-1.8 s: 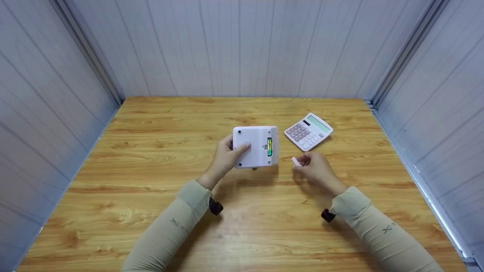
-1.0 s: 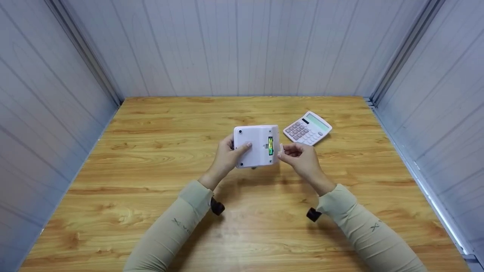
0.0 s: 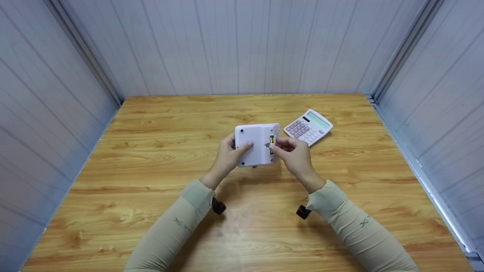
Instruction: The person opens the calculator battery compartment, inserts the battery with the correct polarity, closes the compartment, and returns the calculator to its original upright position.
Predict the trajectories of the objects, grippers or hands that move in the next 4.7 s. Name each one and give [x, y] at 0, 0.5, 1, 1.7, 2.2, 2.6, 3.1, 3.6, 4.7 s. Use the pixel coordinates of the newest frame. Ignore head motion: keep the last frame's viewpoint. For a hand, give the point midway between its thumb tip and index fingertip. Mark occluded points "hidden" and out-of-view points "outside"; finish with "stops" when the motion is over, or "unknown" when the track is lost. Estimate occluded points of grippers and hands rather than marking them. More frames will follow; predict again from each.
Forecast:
left hand: [249, 138] [251, 139] [249, 139] [249, 139] [250, 139] [251, 143] [252, 146] [250, 146] [255, 153]

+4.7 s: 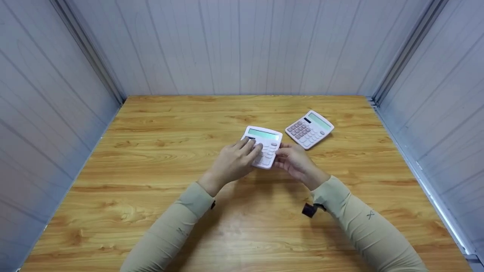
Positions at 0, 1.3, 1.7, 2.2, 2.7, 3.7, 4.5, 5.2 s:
pink calculator: [261, 147] [262, 149] [258, 151] [249, 144] [239, 140] [218, 146] [213, 154] [213, 156]
left hand: [257, 153] [240, 144] [239, 145] [230, 141] [219, 136] [199, 142] [195, 151] [195, 153]
right hand: [271, 148] [277, 148] [273, 147] [266, 142] [254, 141] [231, 147] [228, 155] [227, 157]

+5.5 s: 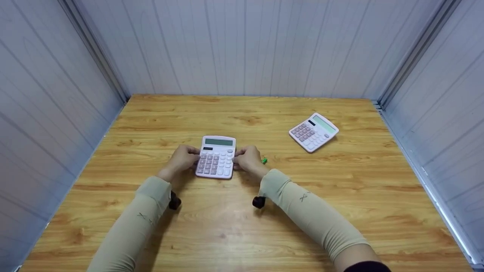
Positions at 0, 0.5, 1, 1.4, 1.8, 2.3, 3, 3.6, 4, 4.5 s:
left hand: [198, 154] [197, 152] [200, 140] [208, 136] [224, 134] [238, 135] [258, 135] [273, 135] [282, 132] [288, 127]
right hand: [230, 158] [230, 157] [240, 147] [254, 142] [266, 140] [279, 141] [297, 143] [310, 144] [322, 140] [332, 129]

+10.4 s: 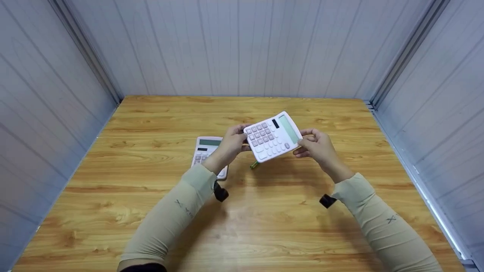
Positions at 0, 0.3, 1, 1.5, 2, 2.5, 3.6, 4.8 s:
pink calculator: [273, 137] [273, 145] [274, 151] [275, 151] [277, 152] [278, 152] [267, 141] [265, 144]
left hand: [250, 129] [248, 134] [247, 139] [254, 144] [260, 150] [260, 150] [253, 139] [251, 136]
right hand: [296, 136] [291, 135] [287, 136] [286, 140] [286, 143] [286, 142] [289, 133] [283, 137]

